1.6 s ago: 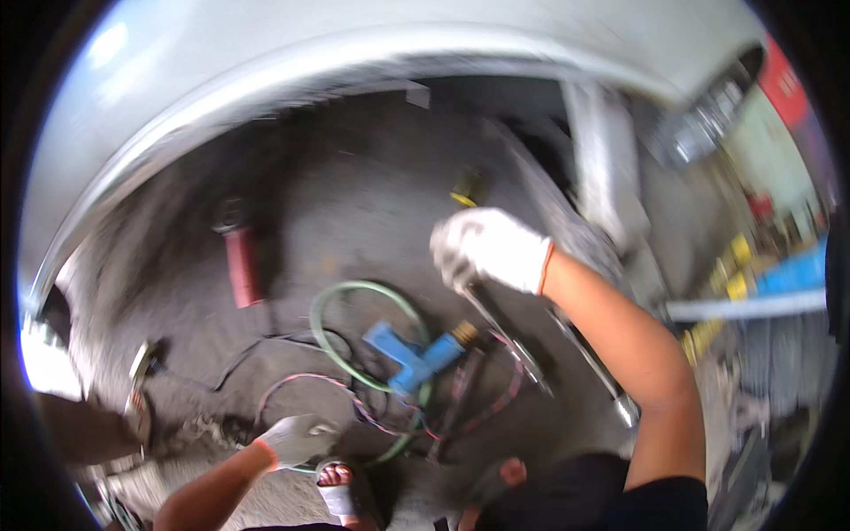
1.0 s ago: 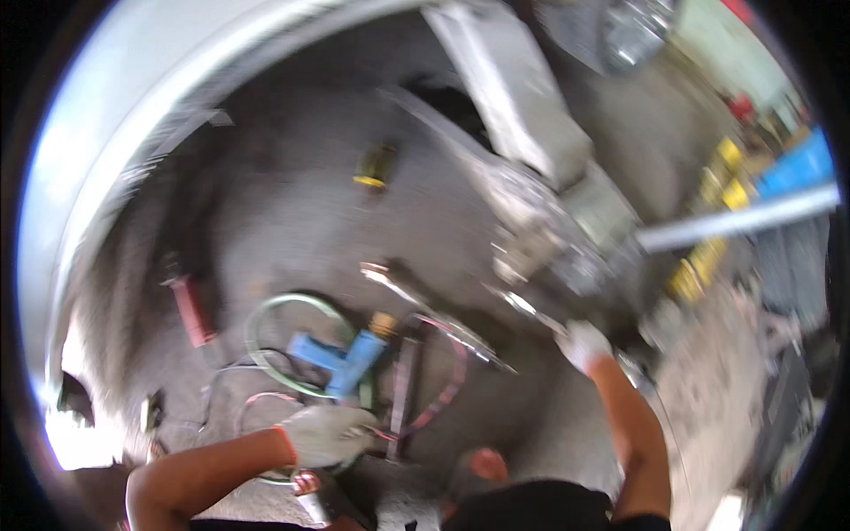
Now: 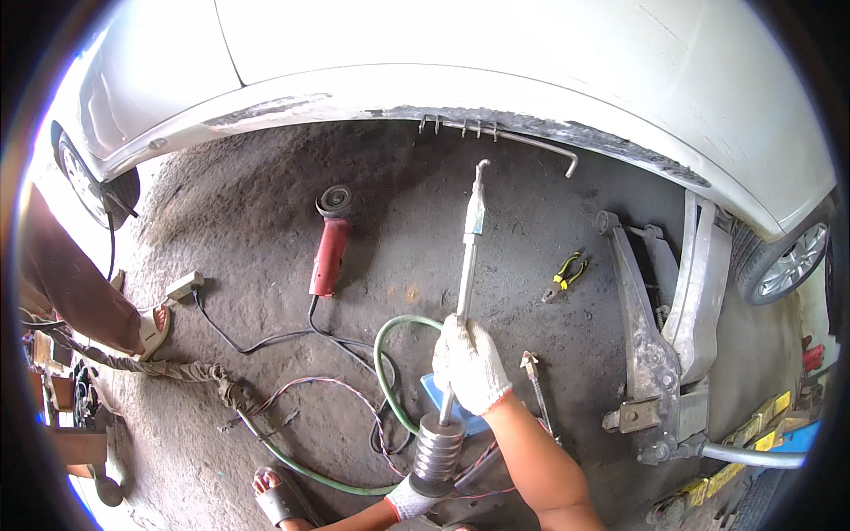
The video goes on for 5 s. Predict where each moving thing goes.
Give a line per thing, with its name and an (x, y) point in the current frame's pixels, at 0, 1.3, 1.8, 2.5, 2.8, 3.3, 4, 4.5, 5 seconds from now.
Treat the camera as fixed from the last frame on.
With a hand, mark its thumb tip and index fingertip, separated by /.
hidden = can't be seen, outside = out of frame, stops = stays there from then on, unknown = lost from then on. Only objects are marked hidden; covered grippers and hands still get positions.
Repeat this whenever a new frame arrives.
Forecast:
large slide hammer with hook tip: (456, 345) (451, 307) (461, 319) (438, 402) (466, 412) (586, 426) (539, 464) (545, 487) (547, 477)
L-shaped metal rod: (518, 138) (518, 138) (518, 138) (518, 138) (518, 138) (518, 138) (322, 151) (386, 125) (419, 129)
left hand: (449, 473)/(457, 455) (454, 468)/(446, 471) (454, 468)/(453, 465) (445, 483)/(448, 471) (448, 528)/(442, 522) (364, 432)/(369, 419) (269, 174)/(282, 165) (334, 132)/(349, 123) (391, 373)/(394, 370)
right hand: (451, 319)/(449, 335) (426, 314)/(429, 309) (419, 407)/(427, 391) (408, 478)/(417, 467) (425, 468)/(433, 456) (543, 490)/(556, 481) (517, 505)/(533, 500) (519, 523)/(538, 525) (521, 471)/(549, 463)

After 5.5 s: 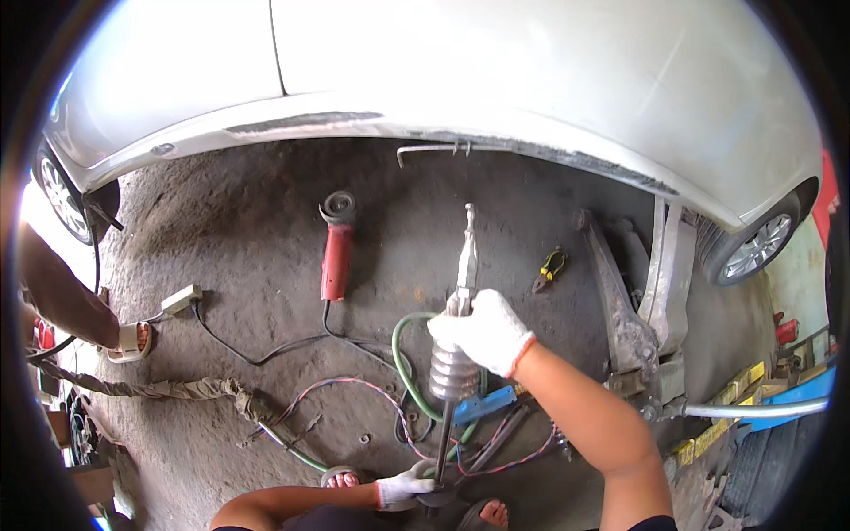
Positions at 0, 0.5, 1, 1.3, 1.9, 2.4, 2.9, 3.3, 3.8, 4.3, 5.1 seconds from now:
large slide hammer with hook tip: (456, 361) (453, 329) (454, 306) (453, 305) (444, 301) (435, 303) (430, 307) (431, 299) (423, 303) (426, 296) (430, 345)
left hand: (437, 483)/(449, 462) (450, 481)/(442, 481) (450, 464)/(452, 459) (453, 459)/(456, 454) (432, 447)/(436, 443) (427, 441)/(436, 423) (420, 440)/(423, 429) (420, 447)/(421, 443) (413, 433)/(421, 430) (414, 442)/(419, 432) (376, 390)/(373, 373)
right hand: (434, 326)/(449, 330) (434, 279)/(449, 279) (430, 250)/(446, 249) (416, 352)/(434, 348) (422, 286)/(432, 270) (392, 373)/(410, 362) (393, 376)/(410, 365) (405, 330)/(421, 322) (395, 371)/(413, 361) (402, 325)/(419, 315) (410, 412)/(433, 400)

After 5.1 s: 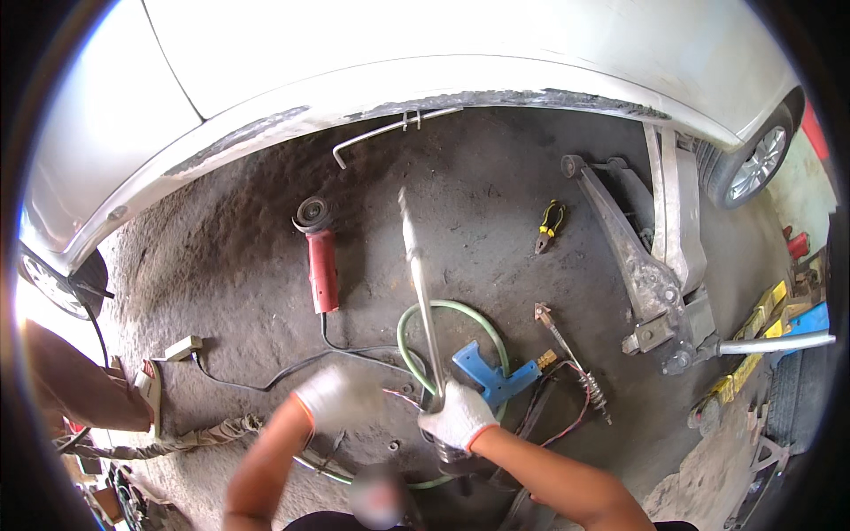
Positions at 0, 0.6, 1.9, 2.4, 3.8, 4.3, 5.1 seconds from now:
large slide hammer with hook tip: (430, 339) (414, 405) (414, 405) (414, 405) (414, 405) (401, 415) (229, 516)
L-shaped metal rod: (392, 127) (278, 207) (359, 443) (359, 444) (384, 281) stops
small metal washer: (418, 119) (418, 119) (423, 119) (407, 296) stops
left hand: (382, 402)/(377, 384) (243, 223)/(246, 235) (328, 443)/(328, 444) (332, 445)/(332, 446) (439, 372)/(420, 367) (412, 409)/(401, 418) (203, 465)/(209, 472)
right hand: (425, 415)/(446, 397) (447, 239)/(441, 251) (432, 111)/(413, 123) (422, 196)/(424, 194) (623, 401)/(629, 390) (483, 462)/(481, 450) (564, 377)/(576, 365)

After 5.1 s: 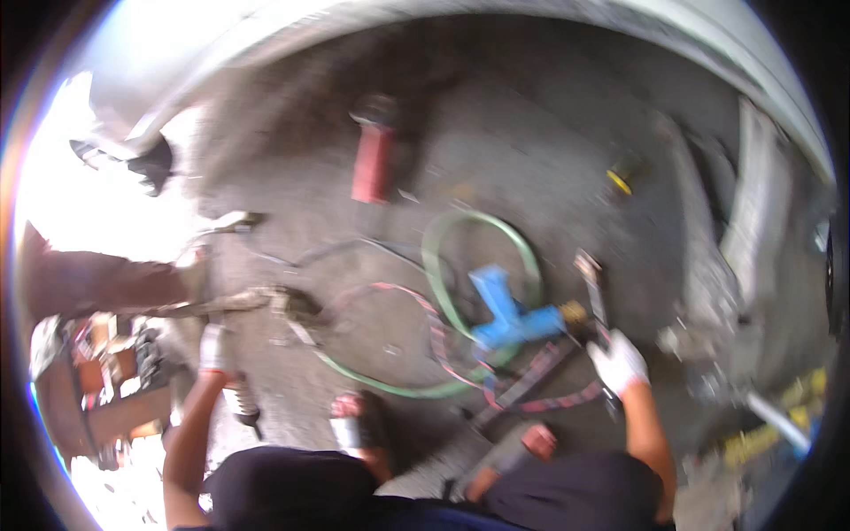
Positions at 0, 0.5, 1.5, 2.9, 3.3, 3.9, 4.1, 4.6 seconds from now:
large slide hammer with hook tip: (223, 365) (241, 366) (278, 368) stops
small slide hammer with triangular welding tip: (600, 325) (606, 303) (704, 360) (558, 170) (537, 131) (544, 157) stops
blue spot welding gun: (513, 319) (513, 319) (517, 320) (440, 348) (452, 348) (473, 292) stops
left hand: (220, 313)/(224, 322) (310, 360)/(305, 352) (503, 263)/(475, 277) (449, 329)/(432, 314) (453, 337)/(427, 326) (461, 328)/(441, 321) stops
right hand: (596, 350)/(613, 344) (628, 355)/(626, 342) (742, 358)/(720, 358) (578, 164)/(551, 206) (540, 135)/(526, 174) (531, 134)/(525, 153) stops

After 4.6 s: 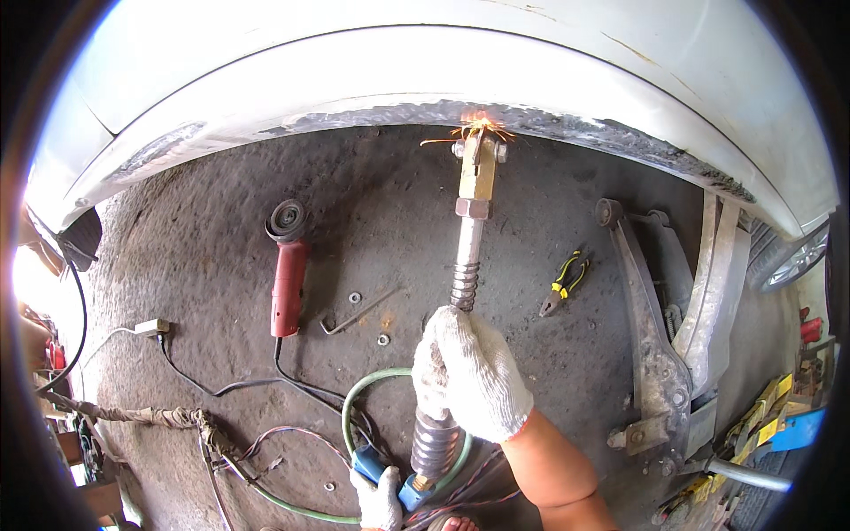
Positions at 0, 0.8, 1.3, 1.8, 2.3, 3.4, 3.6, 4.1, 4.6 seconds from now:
small slide hammer with triangular welding tip: (461, 305) (453, 316) (497, 347) (484, 304) (489, 300) (458, 308) (444, 304) (450, 312) (432, 313)
blue spot welding gun: (393, 481) (389, 484) (393, 498) (394, 484) (384, 484) (384, 489) (380, 489) (373, 489) (370, 490)
left hand: (392, 470)/(369, 458) (388, 468)/(364, 456) (382, 481)/(356, 466) (389, 472)/(354, 458) (388, 473)/(351, 458) (384, 477)/(351, 464) (383, 476)/(350, 464) (383, 470)/(353, 458) (375, 472)/(344, 461)
right hand: (444, 319)/(436, 346) (396, 394)/(405, 402) (520, 359)/(477, 431) (493, 307)/(460, 347) (423, 335)/(439, 341) (439, 330)/(432, 358) (426, 327)/(413, 351) (364, 392)/(386, 400) (404, 347)/(400, 378)

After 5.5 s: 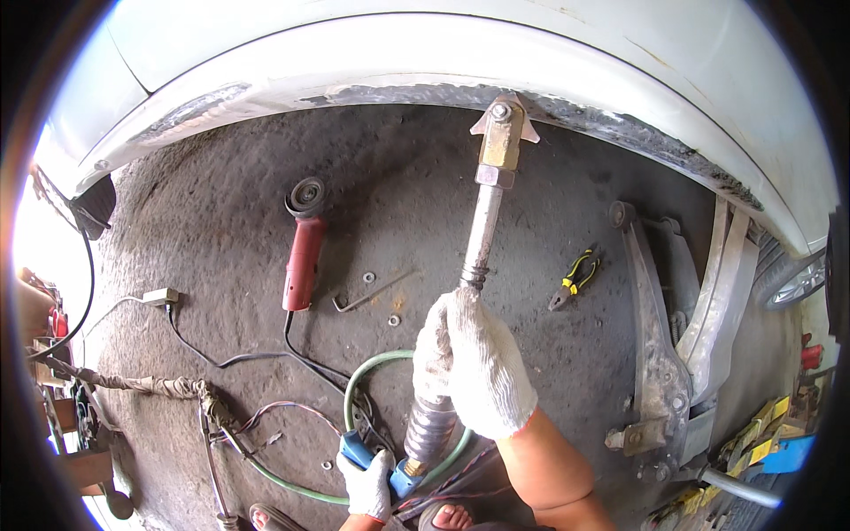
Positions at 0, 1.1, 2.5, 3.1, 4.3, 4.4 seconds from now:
small slide hammer with triangular welding tip: (470, 285) (451, 288) (483, 281) (460, 271) (493, 289) (490, 290)
right hand: (454, 302)/(437, 327) (438, 313)/(429, 350) (471, 301)/(452, 318) (408, 308)/(429, 330) (493, 313)/(473, 326) (489, 314)/(468, 325)

